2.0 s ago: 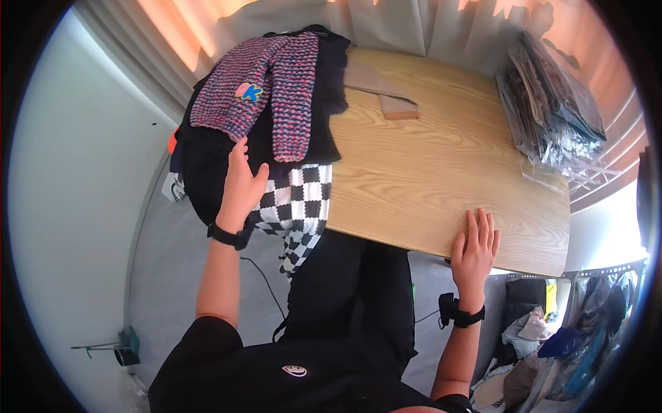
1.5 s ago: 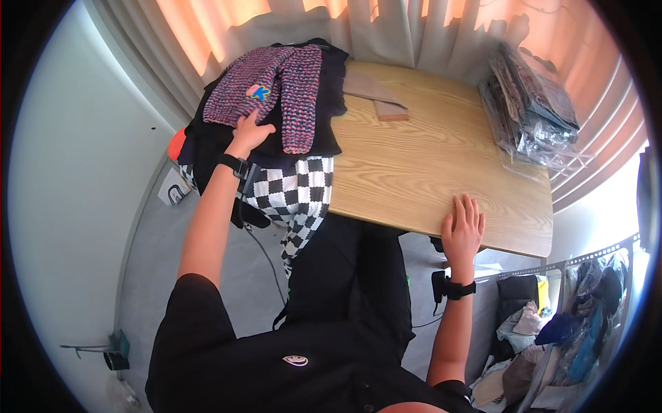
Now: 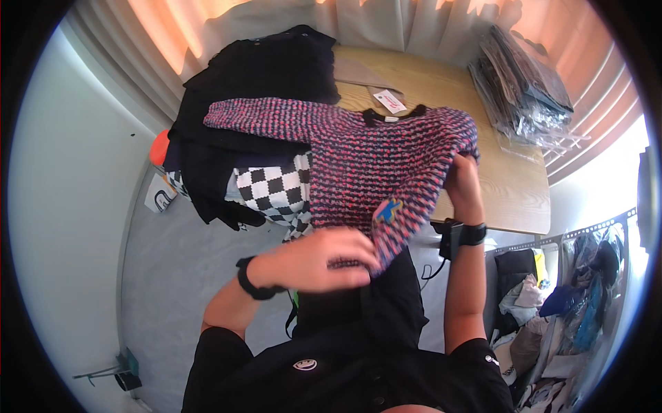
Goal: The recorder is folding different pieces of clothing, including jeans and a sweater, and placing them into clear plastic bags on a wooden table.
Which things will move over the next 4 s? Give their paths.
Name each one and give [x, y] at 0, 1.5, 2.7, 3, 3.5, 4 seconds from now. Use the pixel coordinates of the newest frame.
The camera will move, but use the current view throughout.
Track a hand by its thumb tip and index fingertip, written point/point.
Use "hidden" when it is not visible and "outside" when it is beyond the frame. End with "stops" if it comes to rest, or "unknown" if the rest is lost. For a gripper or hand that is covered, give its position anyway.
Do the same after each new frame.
left hand: [365, 279]/[376, 265] [364, 192]/[369, 170] [335, 171]/[335, 148] [334, 171]/[335, 148] [370, 183]/[367, 147] [372, 185]/[365, 148]
right hand: [449, 152]/[439, 142] [420, 165]/[455, 146] [404, 179]/[410, 169] [404, 178]/[413, 158] unknown

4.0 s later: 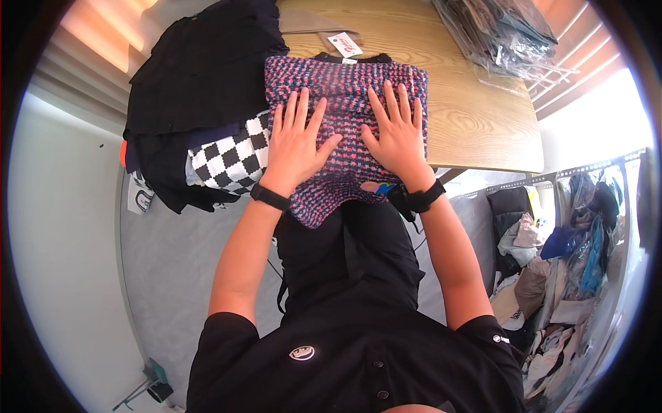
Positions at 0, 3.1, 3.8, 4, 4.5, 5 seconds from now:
pink and navy knit sweater: [346, 128] [346, 129] [347, 132] [349, 133] [341, 150] [342, 151]
right hand: [370, 126]/[375, 90] [370, 124]/[377, 92] [399, 155]/[402, 141] [408, 203]/[422, 187] [406, 224]/[401, 227] [399, 228]/[398, 209]

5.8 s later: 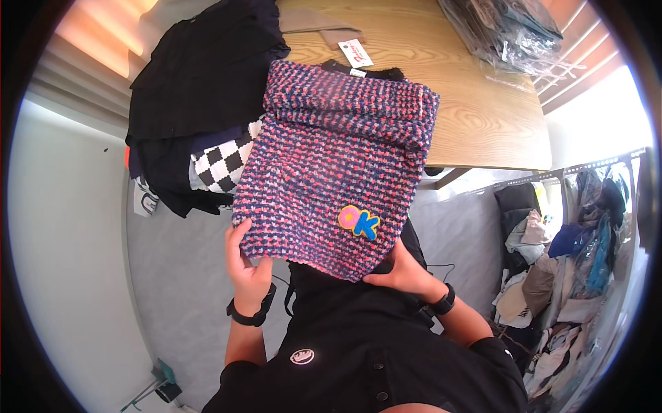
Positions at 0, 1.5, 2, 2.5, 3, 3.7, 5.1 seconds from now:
pink and navy knit sweater: [336, 163] [369, 165] [363, 175] stops
left hand: [273, 250]/[253, 218] [335, 261]/[337, 246] [270, 264]/[268, 251] [267, 262]/[263, 250] [272, 260]/[262, 253] [267, 263]/[256, 260] [268, 263]/[260, 254]
right hand: [367, 278]/[374, 222] [473, 223]/[468, 216] [468, 243]/[477, 229] [475, 239]/[483, 235] [475, 236]/[484, 239] [472, 240]/[483, 247] [477, 240]/[482, 237]

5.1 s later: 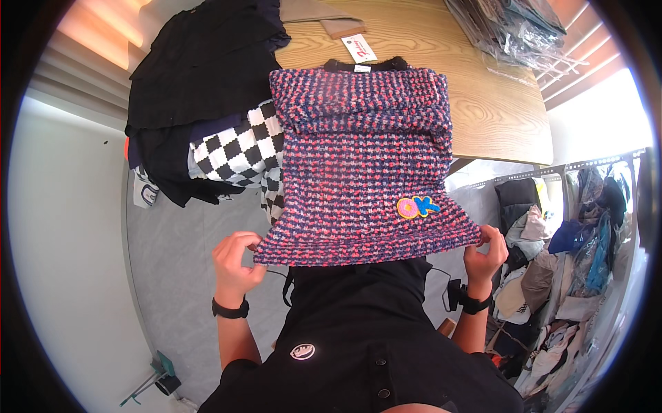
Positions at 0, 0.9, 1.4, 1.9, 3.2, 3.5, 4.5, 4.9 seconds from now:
pink and navy knit sweater: [364, 163] [364, 164] [364, 164] [365, 164] [367, 121] [368, 119] [370, 121] [371, 124]
left hand: [267, 252]/[259, 242] [264, 253]/[258, 242] [262, 254]/[250, 253] [264, 250]/[255, 243] [294, 67]/[293, 77] [307, 87]/[299, 87] [297, 104]/[288, 84] [290, 107]/[289, 87]
right hand: [478, 232]/[483, 229] [477, 232]/[481, 225] [476, 232]/[482, 228] [475, 232]/[483, 230] [443, 71]/[437, 70] [449, 66]/[437, 64] [452, 100]/[454, 87] [495, 143]/[486, 135]

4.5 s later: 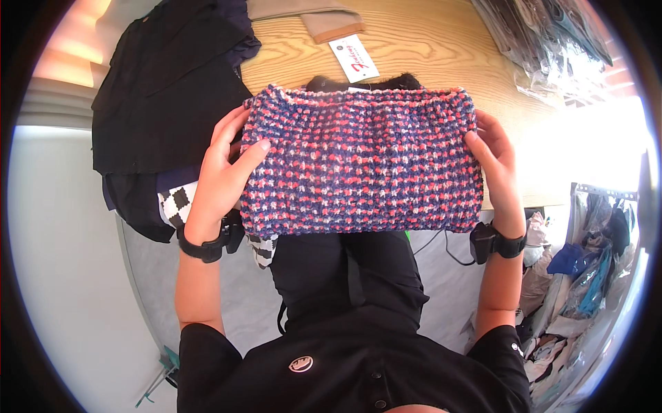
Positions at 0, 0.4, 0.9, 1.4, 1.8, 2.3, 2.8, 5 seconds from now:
pink and navy knit sweater: [362, 161] [364, 162] [362, 167] [365, 162] [370, 161] [366, 162] [352, 169] [397, 150]
left hand: [268, 141]/[257, 108] [259, 148]/[259, 113] [267, 156]/[258, 117] [263, 145]/[257, 117] [263, 139]/[259, 109] [263, 146]/[260, 118] [251, 161]/[245, 134] [279, 147]/[275, 130]
right hand: [470, 131]/[473, 109] [513, 192]/[504, 179] [407, 258]/[410, 246] [399, 232]/[399, 218] [446, 191]/[437, 177] [465, 189]/[453, 172] [432, 223]/[430, 209] [531, 397]/[526, 412]

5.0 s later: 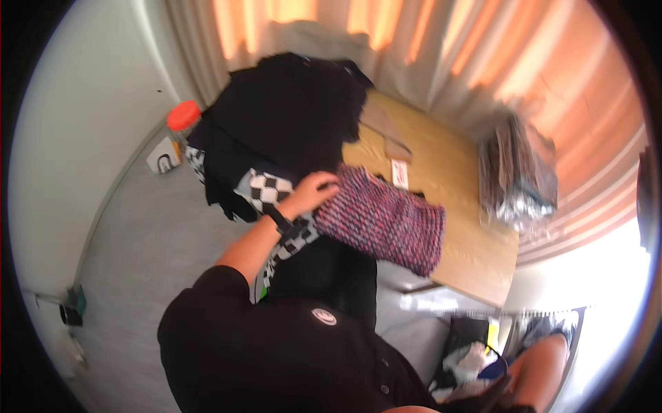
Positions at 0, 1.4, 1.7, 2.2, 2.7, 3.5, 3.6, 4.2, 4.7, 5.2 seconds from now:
pink and navy knit sweater: [383, 219] [340, 209] [338, 207] [339, 206] [348, 210] [362, 226] [361, 227] [355, 230] [388, 241] hidden
clear plastic bag: hidden [581, 355] [572, 358] [574, 361] [568, 353] [461, 320] [478, 264] [432, 175] [372, 141] [372, 141]
left hand: [321, 189]/[323, 180] [295, 183]/[293, 177] [295, 181]/[292, 174] [294, 181]/[292, 175] [304, 205]/[292, 182] [315, 225]/[317, 213] [314, 232]/[316, 220] [322, 238]/[322, 229] [359, 266]/[371, 271] [352, 234]/[359, 238]
right hand: outside [584, 336]/[590, 336] [576, 335]/[579, 337] [583, 345]/[587, 345] [573, 357]/[578, 354] [489, 353]/[495, 358] [497, 289]/[504, 294] [427, 213]/[440, 203] unknown

